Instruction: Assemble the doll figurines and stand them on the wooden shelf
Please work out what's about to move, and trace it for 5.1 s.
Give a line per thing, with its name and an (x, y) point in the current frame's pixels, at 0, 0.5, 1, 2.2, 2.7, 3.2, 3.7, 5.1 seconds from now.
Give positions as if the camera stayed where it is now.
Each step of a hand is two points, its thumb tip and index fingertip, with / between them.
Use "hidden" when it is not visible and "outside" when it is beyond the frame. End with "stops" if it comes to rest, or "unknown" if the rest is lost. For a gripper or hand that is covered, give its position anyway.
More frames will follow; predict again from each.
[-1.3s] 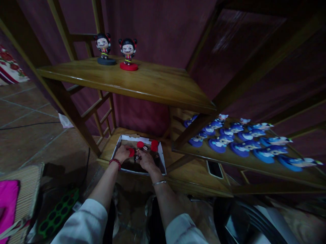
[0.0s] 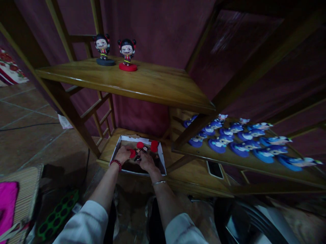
round red figurine base: (132, 154) (133, 154) (133, 155) (134, 161) (134, 162) (134, 174) (132, 189) outside
black-haired doll figurine: (138, 157) (139, 157) (139, 156) (146, 157) (148, 157) (148, 164) (148, 176) (153, 238)
left hand: (131, 153)/(133, 152) (131, 153)/(133, 151) (131, 152)/(133, 150) (135, 158)/(136, 155) (135, 162)/(137, 157) (135, 180)/(140, 169) (136, 196)/(139, 180) outside/(135, 220)
right hand: (137, 162)/(138, 155) (138, 160)/(137, 156) (138, 159)/(138, 153) (145, 157)/(145, 152) (147, 159)/(147, 154) (146, 165)/(147, 157) (145, 176)/(146, 167) outside/(149, 211)

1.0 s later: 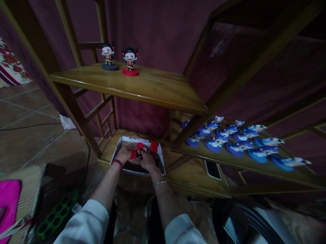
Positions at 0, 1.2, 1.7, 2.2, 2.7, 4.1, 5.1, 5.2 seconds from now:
round red figurine base: (133, 155) (134, 160) (134, 161) (135, 173) (133, 186) outside outside outside
black-haired doll figurine: (140, 156) (146, 157) (148, 157) (148, 163) (148, 173) (152, 224) (157, 225) (156, 226)
left hand: (132, 152)/(134, 151) (135, 158)/(137, 155) (136, 162)/(138, 157) (135, 178)/(140, 168) (137, 192)/(140, 177) outside/(137, 209) outside/(136, 215) outside/(136, 217)
right hand: (138, 159)/(138, 154) (145, 157)/(145, 152) (147, 159)/(147, 153) (146, 164)/(147, 157) (145, 174)/(146, 165) (149, 240)/(149, 201) (152, 243)/(150, 206) (152, 243)/(150, 207)

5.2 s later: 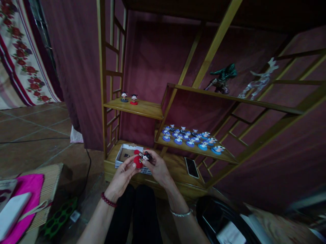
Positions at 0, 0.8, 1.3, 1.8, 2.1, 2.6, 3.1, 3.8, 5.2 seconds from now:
round red figurine base: (138, 162) (137, 164) (138, 165) (139, 168) (139, 169) (139, 169) stops
left hand: (136, 164)/(138, 156) (136, 165)/(138, 157) (137, 166)/(139, 158) (136, 167)/(139, 160) (136, 167)/(139, 162) (135, 167)/(140, 162) (136, 167)/(139, 162) stops
right hand: (143, 161)/(143, 152) (143, 162)/(140, 154) (143, 163)/(138, 156) (141, 165)/(136, 160) stops

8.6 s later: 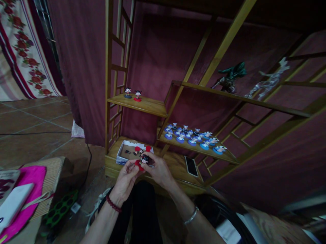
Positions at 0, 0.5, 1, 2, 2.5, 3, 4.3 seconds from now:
round red figurine base: (139, 165) (140, 166) (140, 164) (142, 160) (141, 158) (143, 148) (146, 132)
black-haired doll figurine: (145, 160) (145, 161) (145, 158) (143, 154) (143, 151) (143, 142) (147, 126)
left hand: (139, 167)/(139, 162) (138, 168)/(139, 164) (139, 166)/(140, 159) (139, 161)/(139, 153) (140, 159)/(140, 152) (139, 150)/(140, 144) (143, 133)/(142, 129)
right hand: (142, 164)/(140, 156) (143, 165)/(140, 157) (144, 164)/(141, 153) (143, 163)/(141, 157) (143, 156)/(141, 155) (141, 151)/(140, 145) (144, 136)/(144, 128)

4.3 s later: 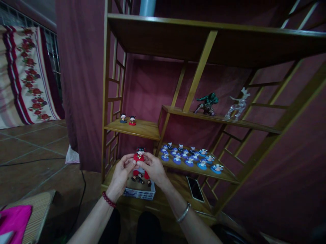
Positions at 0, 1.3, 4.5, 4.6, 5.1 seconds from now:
round red figurine base: (139, 159) (143, 135) (144, 124) stops
black-haired doll figurine: (140, 152) (144, 129) (144, 120) stops
left hand: (136, 160)/(136, 156) (141, 138)/(140, 134) (143, 130)/(142, 126) stops
right hand: (137, 163)/(138, 154) (141, 138)/(141, 133) unknown

